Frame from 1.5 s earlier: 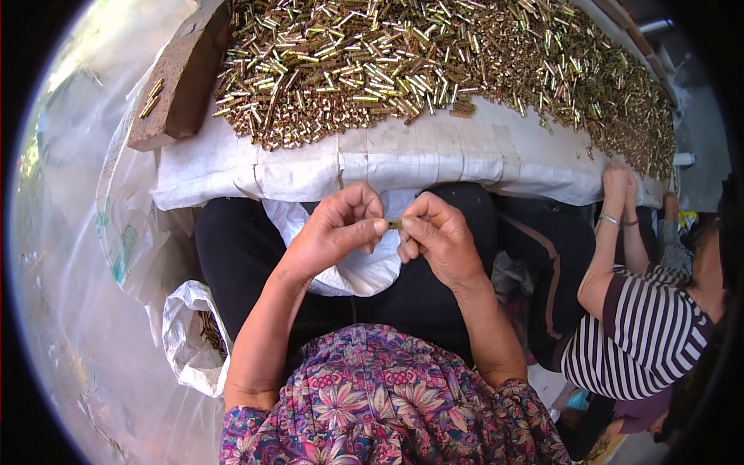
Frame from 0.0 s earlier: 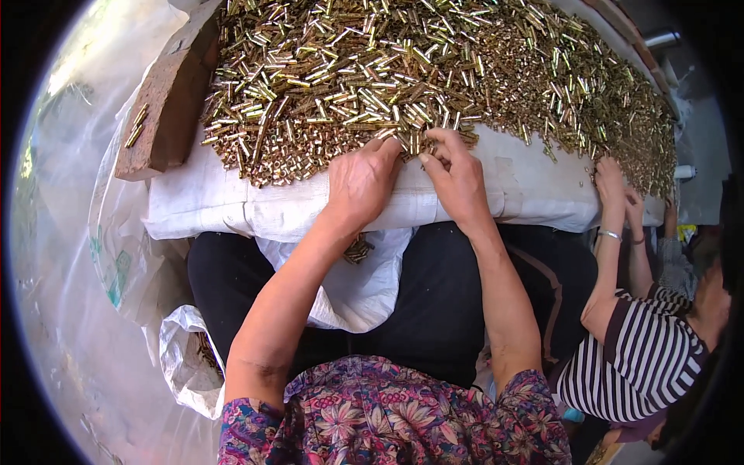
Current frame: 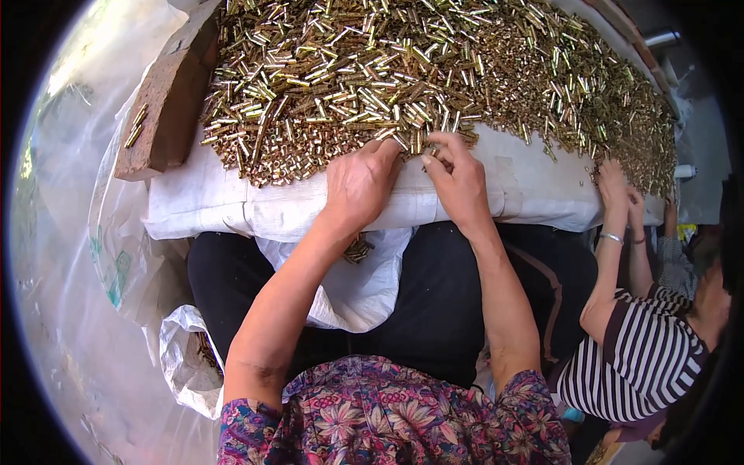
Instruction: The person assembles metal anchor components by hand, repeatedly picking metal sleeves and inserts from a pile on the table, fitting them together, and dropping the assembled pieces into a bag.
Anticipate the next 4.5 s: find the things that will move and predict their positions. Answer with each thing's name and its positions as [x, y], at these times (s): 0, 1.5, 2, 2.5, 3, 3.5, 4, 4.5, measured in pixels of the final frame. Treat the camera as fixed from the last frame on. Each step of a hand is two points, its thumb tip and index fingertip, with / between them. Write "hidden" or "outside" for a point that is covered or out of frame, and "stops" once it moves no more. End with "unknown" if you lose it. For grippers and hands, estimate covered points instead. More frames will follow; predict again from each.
brass-colored anchor sleeve: [425, 145] [391, 241] hidden hidden hidden hidden hidden hidden
brass-colored anchor sleeve: hidden hidden hidden [433, 152] [425, 165] [387, 203] [373, 225] [363, 284]
left hand: [396, 164]/[386, 157] [382, 241]/[376, 239] [348, 237]/[338, 237] [342, 159]/[342, 157] [352, 154]/[353, 152] [363, 206]/[371, 200] [358, 228]/[358, 222] [359, 298]/[355, 285]
right hand: [427, 157]/[433, 146] [407, 235]/[409, 238] [428, 201]/[432, 200] [435, 156]/[442, 152] [434, 171]/[434, 171] [408, 202]/[405, 203] [394, 219]/[391, 221] [380, 277]/[384, 278]

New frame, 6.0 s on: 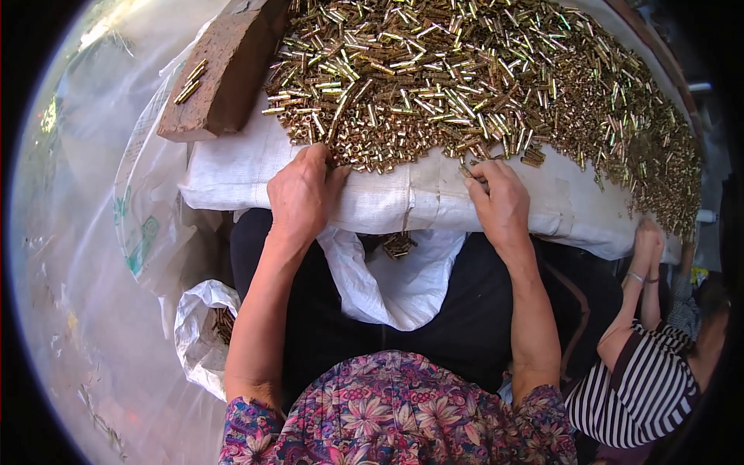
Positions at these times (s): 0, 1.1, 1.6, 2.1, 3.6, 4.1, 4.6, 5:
brass-colored anchor sleeve: [470, 174] [438, 240] [443, 243] [453, 277] hidden hidden hidden hidden
brass-colored anchor sleeve: hidden [485, 168] [485, 168] [485, 168] [445, 221] [442, 236] [440, 284] [440, 291]
left hand: [340, 168]/[325, 164] [417, 226]/[418, 232] [424, 229]/[423, 234] [437, 273]/[436, 268] [400, 218]/[398, 212] [420, 234]/[419, 228] [425, 289]/[429, 277] [419, 298]/[426, 288]
right hand: [471, 179]/[478, 177] [449, 242]/[444, 237] [451, 249]/[450, 243] [458, 275]/[454, 269] [459, 225]/[453, 217] [455, 237]/[449, 233] [454, 279]/[447, 275] [454, 289]/[441, 286]

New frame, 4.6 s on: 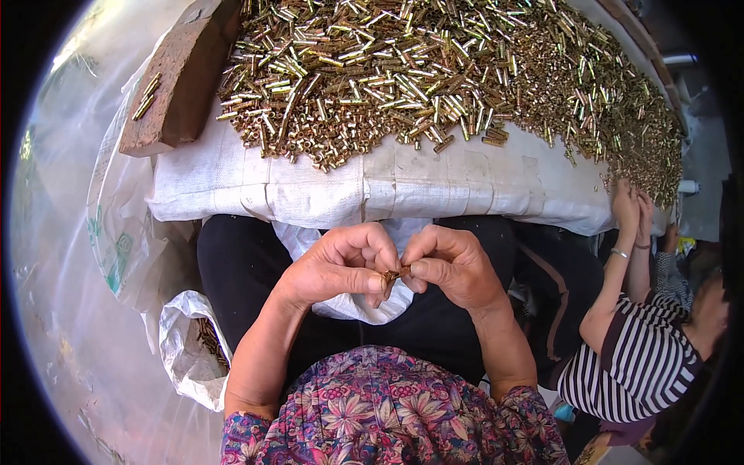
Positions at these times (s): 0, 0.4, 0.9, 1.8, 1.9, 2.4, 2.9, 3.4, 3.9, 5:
brass-colored anchor sleeve: [444, 144] [444, 144] [434, 157] [415, 183] [405, 193] [396, 213] [403, 242] [400, 227] hidden hidden
small metal cone insert: hidden hidden hidden [359, 194] [375, 202] [384, 215] hidden hidden hidden hidden
left hand: [382, 282]/[387, 269] [377, 291]/[384, 281] [304, 181]/[295, 174] [351, 192]/[353, 189] [364, 199]/[366, 197] [377, 214]/[375, 216] [394, 247]/[392, 241] [383, 226]/[381, 229] [370, 231]/[350, 222] [304, 158]/[283, 161]
right hand: [414, 269]/[408, 265] [415, 280]/[401, 277] [436, 163]/[433, 155] [433, 172]/[429, 173] [424, 185]/[420, 185] [418, 205]/[412, 209] [418, 220]/[409, 233] [416, 207]/[410, 206] [435, 120]/[444, 114] [462, 164]/[468, 154]

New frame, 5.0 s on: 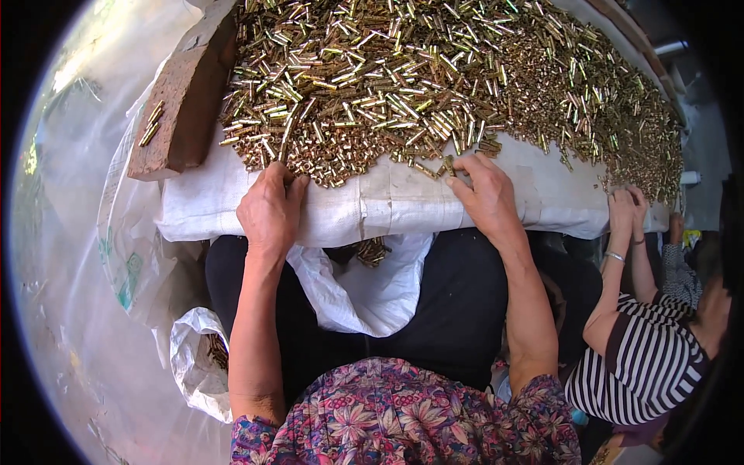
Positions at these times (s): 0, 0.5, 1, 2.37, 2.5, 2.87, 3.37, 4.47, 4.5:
brass-colored anchor sleeve: [449, 166] [406, 205] [395, 220] hidden hidden hidden hidden hidden hidden
brass-colored anchor sleeve: hidden [421, 170] [421, 170] [423, 169] [419, 165] [425, 175] [397, 205] [385, 279] [385, 279]
small metal cone insert: hidden [346, 209] [374, 228] hidden hidden hidden hidden hidden hidden
left hand: [303, 181]/[284, 184] [342, 211]/[344, 207] [365, 226]/[366, 225] [319, 198]/[306, 194] [330, 192]/[311, 189] [320, 186]/[311, 184] [331, 208]/[330, 209] [371, 280]/[376, 272] [371, 284]/[375, 276]
right hand: [456, 178]/[462, 168] [416, 223]/[406, 198] [414, 209]/[412, 206] [428, 170]/[428, 160] [426, 169]/[424, 158] [426, 182]/[421, 160] [410, 200]/[407, 198] [401, 265]/[396, 268] [402, 270]/[397, 273]

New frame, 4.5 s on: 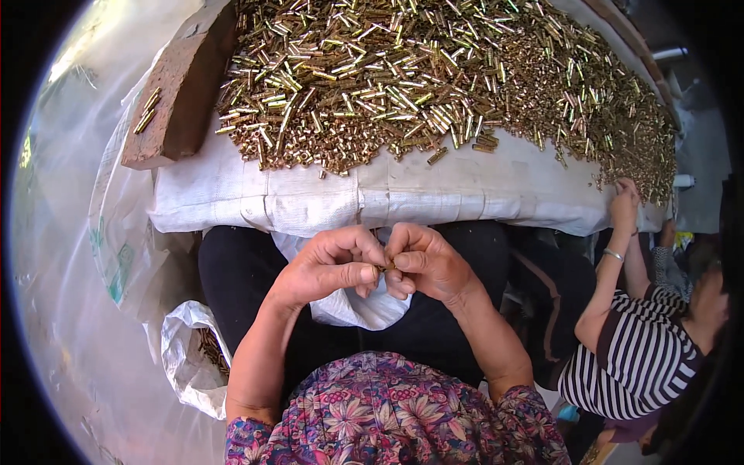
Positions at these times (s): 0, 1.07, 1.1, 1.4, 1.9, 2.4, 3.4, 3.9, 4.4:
brass-colored anchor sleeve: [436, 156] [455, 154] [455, 153] [408, 161] [409, 220] [387, 265] [365, 252] [369, 270] hidden
left hand: [371, 274]/[375, 266] [331, 170]/[316, 166] [328, 168]/[317, 165] [273, 160]/[273, 164] [296, 151]/[292, 139] [364, 253]/[365, 253] [344, 243]/[346, 242] [357, 269]/[360, 263] [321, 204]/[311, 201]
right hand: [402, 260]/[397, 264] [445, 161]/[456, 145] [450, 162]/[458, 146] [413, 175]/[421, 153] [416, 218]/[417, 221] [393, 260]/[386, 258] [380, 250]/[378, 249] [383, 262]/[380, 266] [438, 125]/[441, 115]

